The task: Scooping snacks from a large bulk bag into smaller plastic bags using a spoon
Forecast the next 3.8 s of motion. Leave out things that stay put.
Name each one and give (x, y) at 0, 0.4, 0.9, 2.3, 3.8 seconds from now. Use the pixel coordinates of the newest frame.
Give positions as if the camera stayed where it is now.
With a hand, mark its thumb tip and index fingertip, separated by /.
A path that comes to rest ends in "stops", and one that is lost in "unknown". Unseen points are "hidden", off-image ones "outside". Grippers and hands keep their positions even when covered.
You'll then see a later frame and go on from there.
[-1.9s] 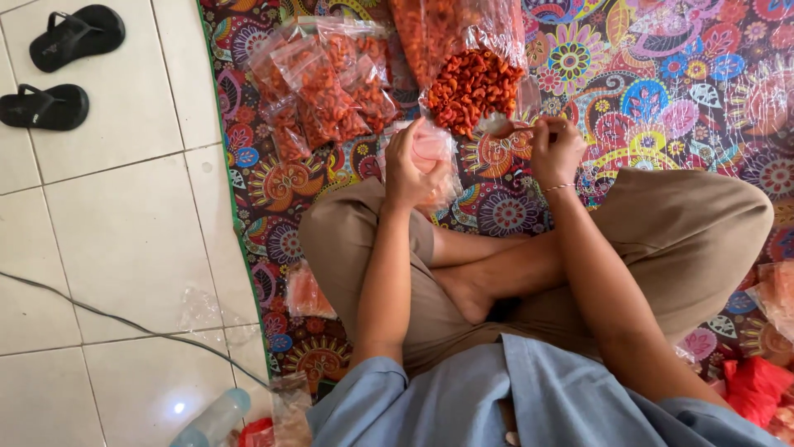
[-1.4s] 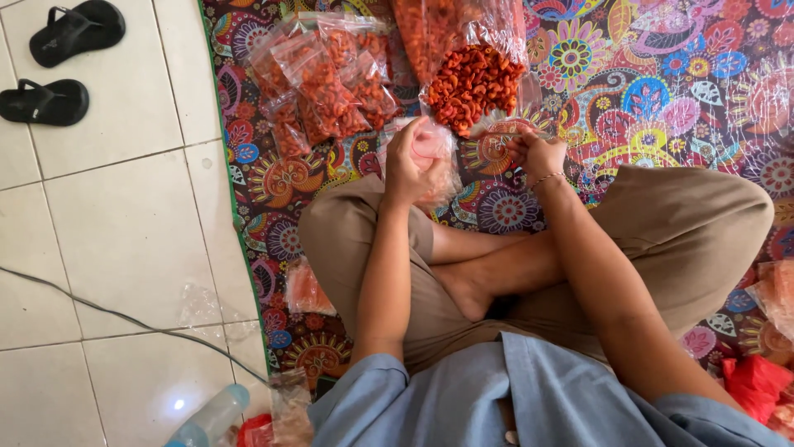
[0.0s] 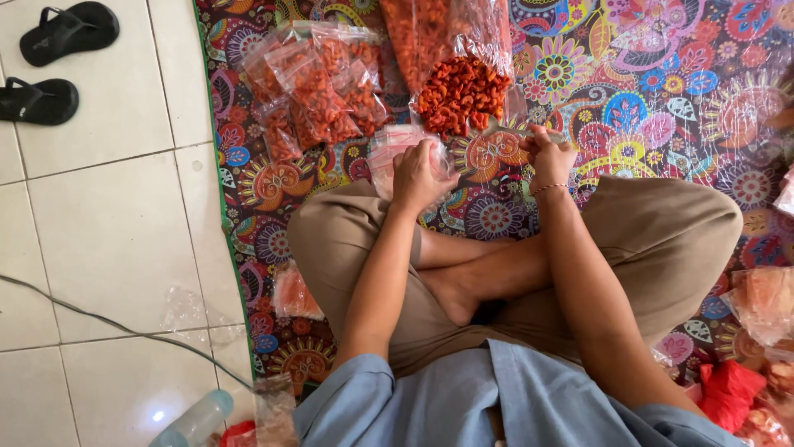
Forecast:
metal spoon: (521, 133) (483, 150) (515, 129) (511, 131) (507, 133)
right hand: (539, 127)/(535, 128) (503, 135)/(499, 141) (540, 120)/(534, 126) (536, 125)/(526, 128) (525, 130)/(521, 132)

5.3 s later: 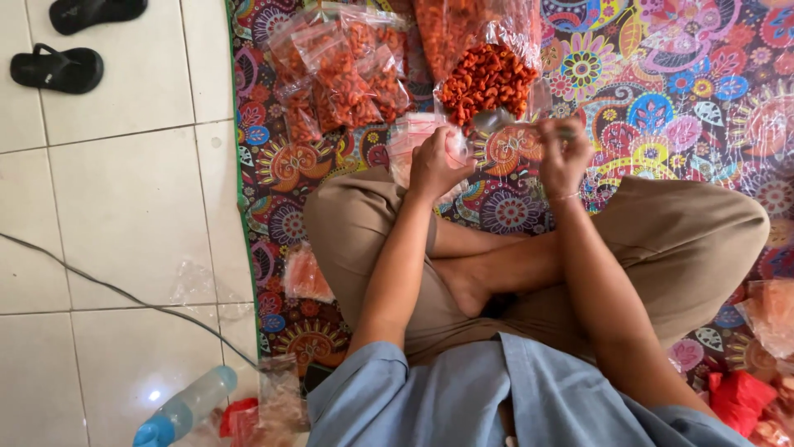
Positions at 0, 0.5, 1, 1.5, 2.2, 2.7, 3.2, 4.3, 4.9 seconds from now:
metal spoon: (521, 124) (526, 126) (527, 123) (535, 124) (530, 129) (506, 130) (526, 131) (528, 128) (513, 142)
small clear plastic bag: (455, 148) (454, 148) (453, 145) (453, 148) (452, 147) (454, 149) (453, 151) (449, 147) (439, 152)
left hand: (477, 164)/(453, 132) (475, 162)/(452, 133) (476, 163)/(452, 134) (475, 164)/(450, 134) (475, 165)/(449, 133) (475, 168)/(451, 134) (475, 166)/(450, 135) (471, 159)/(445, 132) (459, 152)/(431, 127)
right hand: (543, 119)/(537, 126) (541, 125)/(539, 126) (558, 123)/(549, 122) (560, 116)/(553, 120) (550, 126)/(543, 128) (532, 121)/(525, 130) (533, 128)/(531, 130) (552, 120)/(543, 124) (541, 135)/(535, 137)

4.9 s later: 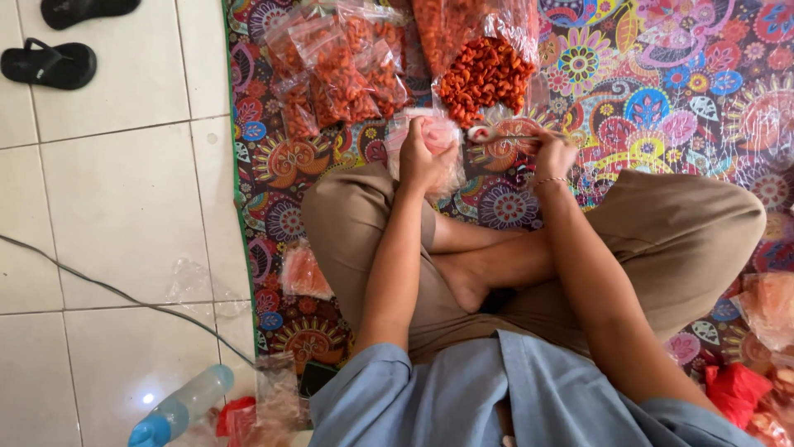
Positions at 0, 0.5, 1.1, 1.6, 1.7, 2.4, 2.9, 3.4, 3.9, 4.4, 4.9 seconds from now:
metal spoon: (512, 137) (520, 122) (515, 123) (521, 127) (517, 129) (501, 125) (514, 137) (513, 132) (528, 126) (535, 121) (521, 127)
small clear plastic bag: (439, 147) (442, 141) (452, 139) (435, 141) (434, 142) (453, 143) (441, 143) (448, 141) (456, 141) (444, 139) (448, 140)
left hand: (459, 146)/(431, 121) (464, 149)/(437, 121) (480, 158)/(451, 126) (454, 144)/(426, 120) (452, 143)/(425, 119) (474, 155)/(449, 125) (460, 146)/(432, 121) (467, 148)/(440, 121) (475, 155)/(451, 124) (464, 145)/(435, 118) (469, 148)/(442, 120)
right hand: (540, 130)/(534, 131) (530, 121)/(532, 125) (542, 117)/(535, 120) (527, 124)/(528, 127) (526, 126)/(526, 128) (524, 115)/(520, 120) (531, 134)/(528, 134) (532, 131)/(527, 131) (551, 121)/(545, 124) (551, 118)/(546, 122) (545, 135)/(536, 131)

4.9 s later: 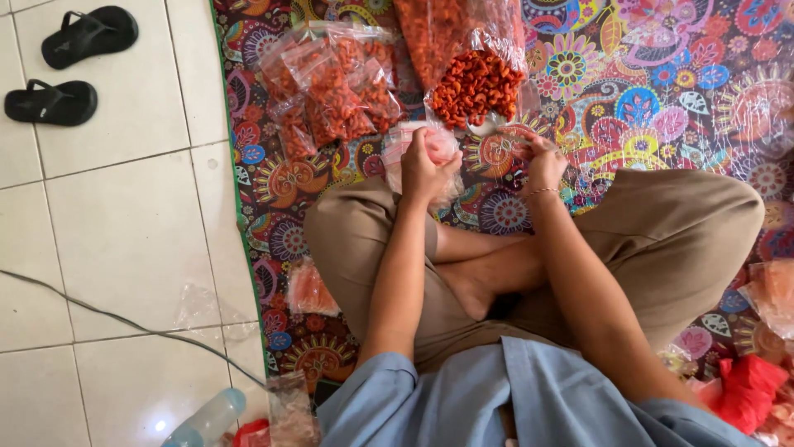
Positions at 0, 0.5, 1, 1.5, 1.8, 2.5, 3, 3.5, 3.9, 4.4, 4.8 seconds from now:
metal spoon: (512, 134) (509, 129) (500, 142) (519, 133) (478, 149) (484, 82) outside (451, 48) (503, 77) (498, 137) (507, 132)
small clear plastic bag: (442, 151) (444, 154) (433, 153) (445, 150) (448, 154) (445, 154) (454, 149) (461, 146) (435, 140) (427, 148) (452, 152)
left hand: (462, 157)/(434, 132) (465, 162)/(436, 134) (454, 157)/(422, 132) (466, 163)/(438, 135) (466, 165)/(438, 135) (468, 165)/(443, 138) (471, 159)/(451, 129) (481, 162)/(456, 128) (460, 141)/(436, 122) (442, 146)/(418, 127) (473, 163)/(455, 144)
right hand: (537, 140)/(527, 137) (532, 126)/(523, 129) (512, 141)/(508, 138) (540, 132)/(529, 130) (508, 139)/(500, 146) (488, 97)/(483, 91) (480, 29)/outside (446, 64)/(439, 55) (517, 87)/(508, 82) (525, 130)/(514, 137) (529, 123)/(517, 131)

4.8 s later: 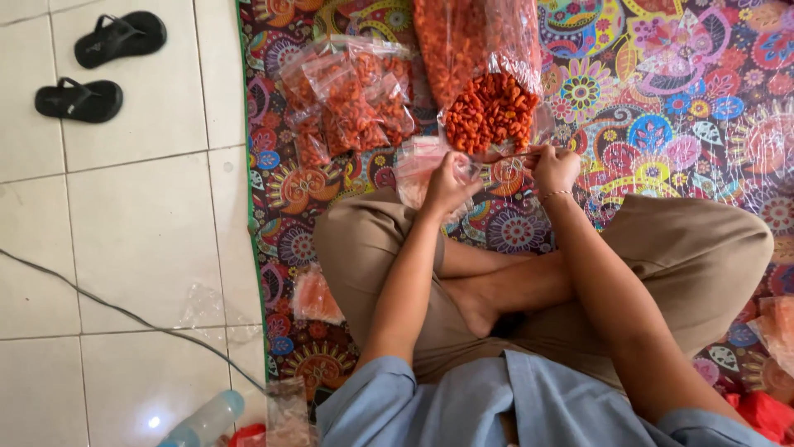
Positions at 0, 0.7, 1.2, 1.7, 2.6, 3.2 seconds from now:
metal spoon: (519, 154) (570, 143) (546, 155) (518, 165) (541, 155) (517, 176)
small clear plastic bag: (463, 171) (467, 176) (477, 184) (477, 180) (452, 171) (444, 173)
left hand: (483, 184)/(466, 164) (483, 190)/(474, 165) (488, 206)/(484, 179) (486, 204)/(484, 177) (467, 182)/(453, 156) (459, 178)/(439, 151)
right hand: (541, 147)/(528, 154) (582, 132)/(575, 141) (571, 149)/(564, 152) (547, 157)/(540, 161) (559, 147)/(553, 153) (543, 175)/(535, 176)

